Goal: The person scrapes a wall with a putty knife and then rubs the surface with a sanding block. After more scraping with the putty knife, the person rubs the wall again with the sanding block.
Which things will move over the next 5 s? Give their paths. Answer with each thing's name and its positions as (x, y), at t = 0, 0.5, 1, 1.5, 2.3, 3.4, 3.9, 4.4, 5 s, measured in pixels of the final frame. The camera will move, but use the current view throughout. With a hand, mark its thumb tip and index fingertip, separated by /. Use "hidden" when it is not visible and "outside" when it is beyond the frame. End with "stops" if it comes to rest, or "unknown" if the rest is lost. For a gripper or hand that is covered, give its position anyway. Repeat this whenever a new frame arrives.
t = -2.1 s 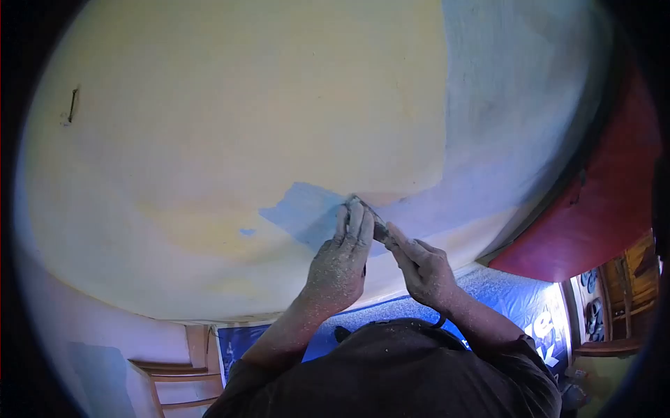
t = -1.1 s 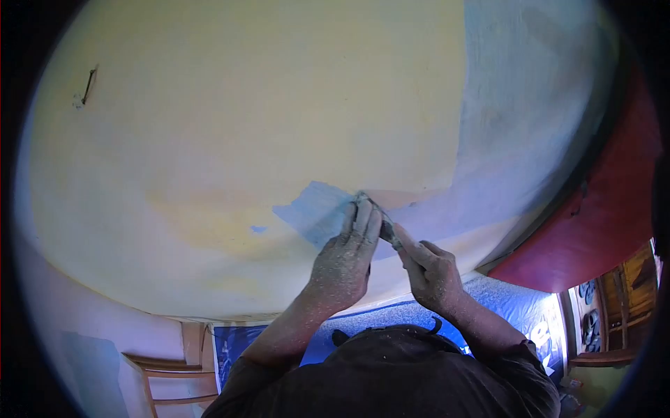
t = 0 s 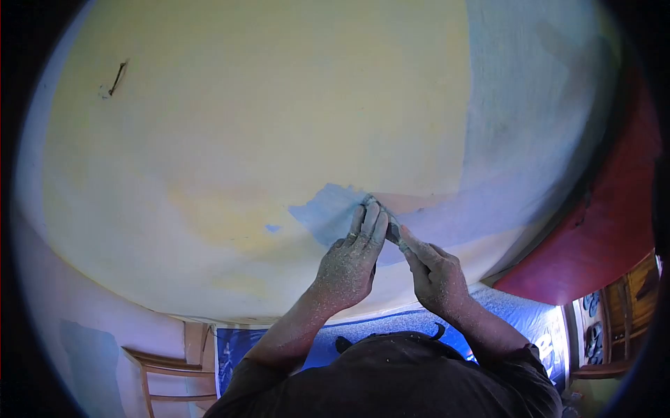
metal putty knife: (394, 233) (372, 221) (374, 224) (392, 231) (420, 246) (413, 235) (417, 244) (409, 235) (402, 231)
left hand: (364, 262)/(375, 212) (349, 249)/(355, 197) (350, 254)/(357, 201) (364, 257)/(375, 207) (393, 269)/(409, 228) (391, 261)/(402, 218) (394, 268)/(406, 225) (387, 258)/(397, 214) (379, 256)/(386, 208)
right hand: (409, 258)/(401, 227) (392, 249)/(381, 215) (393, 253)/(384, 218) (408, 256)/(401, 223) (429, 263)/(428, 241) (426, 257)/(423, 231) (428, 265)/(426, 239) (422, 256)/(417, 229) (415, 253)/(411, 225)

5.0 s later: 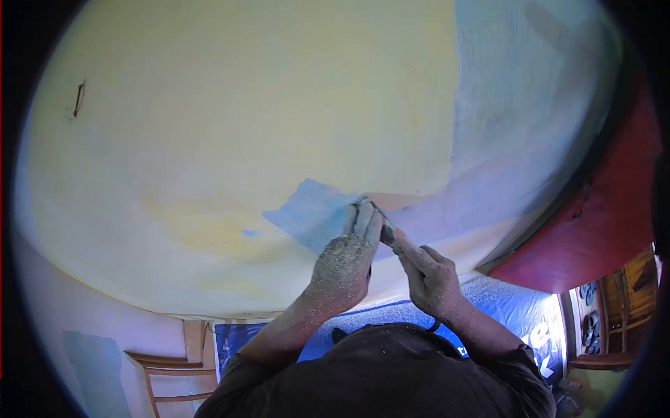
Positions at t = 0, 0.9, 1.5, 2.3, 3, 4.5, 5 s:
metal putty knife: (388, 235) (376, 226) (368, 227) (408, 263) (427, 259) (416, 250) (421, 247)
left hand: (365, 262)/(371, 211) (346, 254)/(353, 200) (339, 256)/(347, 204) (365, 297)/(366, 279) (376, 289)/(373, 272) (396, 235)/(398, 242) (398, 233)/(401, 241)
right hand: (403, 259)/(398, 229) (393, 255)/(383, 219) (382, 255)/(392, 211) (424, 281)/(424, 272) (435, 280)/(432, 275) (426, 264)/(425, 271) (428, 261)/(430, 266)

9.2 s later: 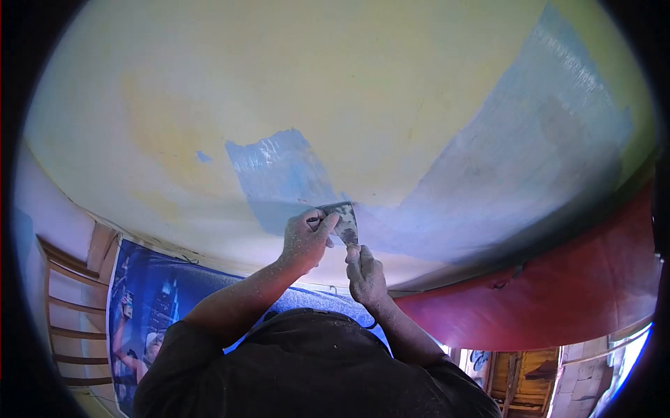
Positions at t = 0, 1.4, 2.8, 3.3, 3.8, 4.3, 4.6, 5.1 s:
left hand: (335, 214)/(332, 223) (288, 205)/(283, 203) (255, 179)/(244, 184) stops
right hand: (351, 248)/(350, 258) (353, 244)/(350, 252) (347, 253)/(352, 229) (349, 259)/(357, 233) (350, 259)/(359, 234) (347, 261)/(354, 235) stops

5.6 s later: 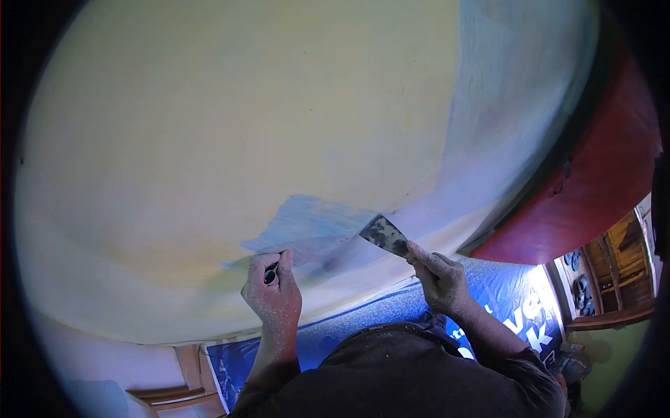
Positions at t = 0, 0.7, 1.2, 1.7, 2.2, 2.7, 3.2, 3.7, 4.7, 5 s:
metal putty knife: (400, 246) (399, 243) (395, 241) (389, 240) (379, 239) (345, 225) (349, 227) (407, 236) (454, 214) (456, 209)
left hand: (286, 253)/(279, 261) (286, 252)/(279, 260) (289, 255)/(278, 260) (287, 253)/(277, 258) (287, 255)/(276, 261) (290, 261)/(278, 261) (290, 260)/(278, 260) (298, 261)/(289, 258) (423, 251)/(433, 213) (422, 249)/(436, 206)
right hand: (415, 266)/(410, 241) (414, 266)/(409, 239) (414, 266)/(408, 238) (404, 260)/(398, 233) (399, 260)/(391, 232) (378, 253)/(360, 219) (375, 250)/(356, 217) (419, 252)/(424, 221) (472, 240)/(461, 206) (473, 232)/(461, 203)

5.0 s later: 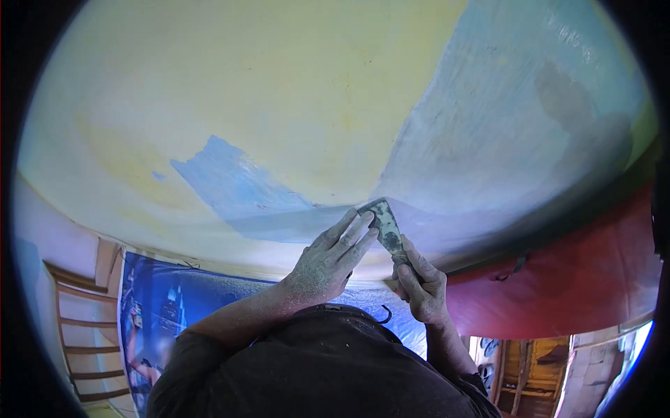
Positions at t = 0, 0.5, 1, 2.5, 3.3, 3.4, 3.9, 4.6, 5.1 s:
metal putty knife: (394, 243) (380, 235) (380, 232) (375, 239) (371, 241) (370, 240) (366, 235) stops
left hand: (345, 262)/(375, 231) (355, 268)/(372, 226) (352, 270)/(374, 229) (339, 269)/(363, 228) (341, 273)/(364, 230) (340, 273)/(363, 229) (337, 269)/(358, 227) (334, 271)/(354, 227) (331, 271)/(349, 225)
right hand: (399, 272)/(402, 240) (391, 260)/(389, 229) (391, 259)/(389, 227) (383, 266)/(380, 233) (382, 270)/(378, 238) (383, 270)/(379, 239) (381, 262)/(375, 229) (378, 265)/(372, 232) (374, 264)/(367, 230)

